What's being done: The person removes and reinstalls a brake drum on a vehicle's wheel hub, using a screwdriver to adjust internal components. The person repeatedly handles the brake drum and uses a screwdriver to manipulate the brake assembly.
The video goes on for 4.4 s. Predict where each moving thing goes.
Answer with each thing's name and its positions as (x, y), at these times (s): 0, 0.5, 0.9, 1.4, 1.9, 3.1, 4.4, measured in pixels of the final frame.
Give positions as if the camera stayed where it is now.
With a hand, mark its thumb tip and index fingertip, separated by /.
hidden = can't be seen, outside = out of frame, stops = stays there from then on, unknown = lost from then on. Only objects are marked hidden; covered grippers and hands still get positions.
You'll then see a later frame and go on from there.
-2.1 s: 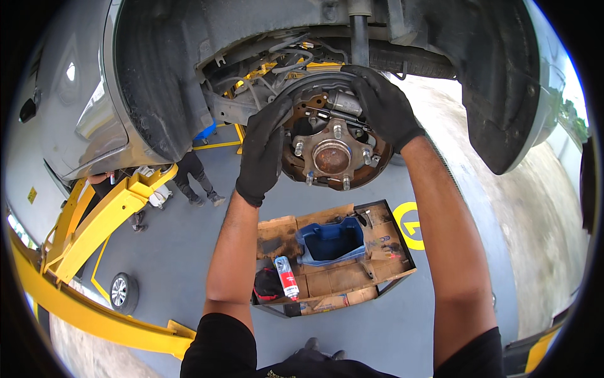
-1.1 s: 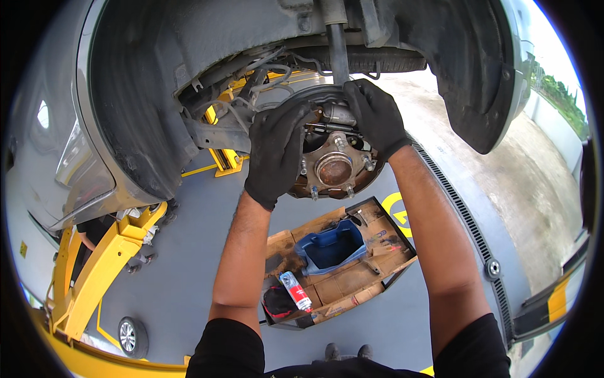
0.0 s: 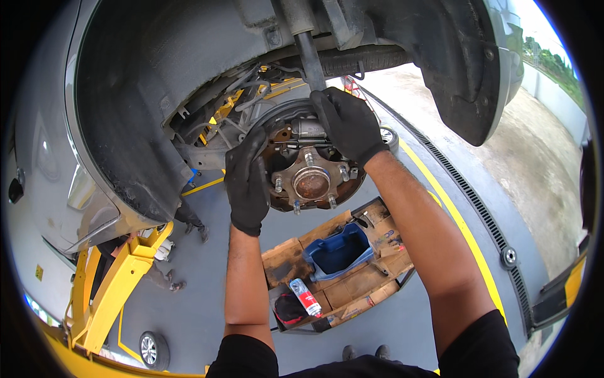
left hand: (256, 157)/(260, 136) (262, 145)/(269, 124) (262, 150)/(267, 126) (256, 192)/(244, 153) (253, 181)/(241, 145) (282, 191)/(258, 145) (258, 187)/(248, 163)
right hand: (314, 98)/(321, 109) (313, 96)/(321, 102) (315, 98)/(322, 99) (320, 86)/(327, 88) (319, 86)/(322, 93) (329, 94)/(328, 85) (320, 87)/(319, 83)

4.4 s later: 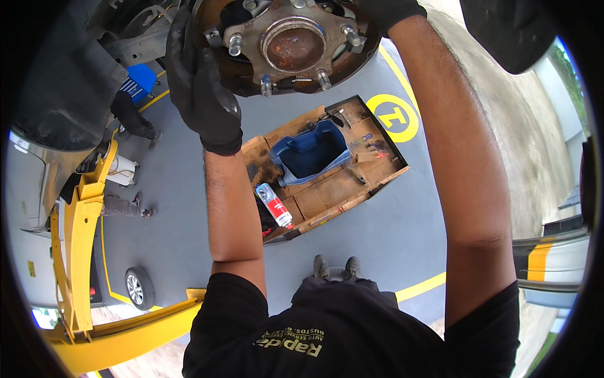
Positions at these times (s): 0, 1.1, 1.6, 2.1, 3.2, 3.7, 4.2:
left hand: (204, 59)/(190, 25) (257, 91)/(197, 94) (201, 161)/(178, 90) (213, 160)/(191, 94) (230, 70)/(181, 43) (172, 49)/(177, 8) (199, 22)/outside

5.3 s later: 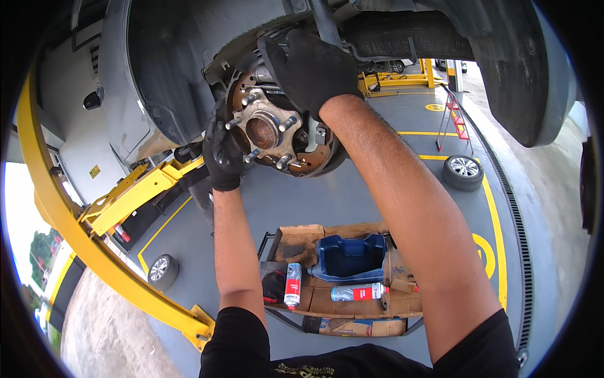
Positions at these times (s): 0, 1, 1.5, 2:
dark sandpaper piece: (220, 112) (384, 237) (355, 110) hidden
left hand: (226, 119)/(226, 98) (369, 252)/(374, 239) (214, 330)/(153, 257) (222, 356)/(207, 316)
right hand: (269, 45)/(297, 50) (382, 242)/(381, 227) (348, 134)/(349, 93) (308, 107)/(303, 69)

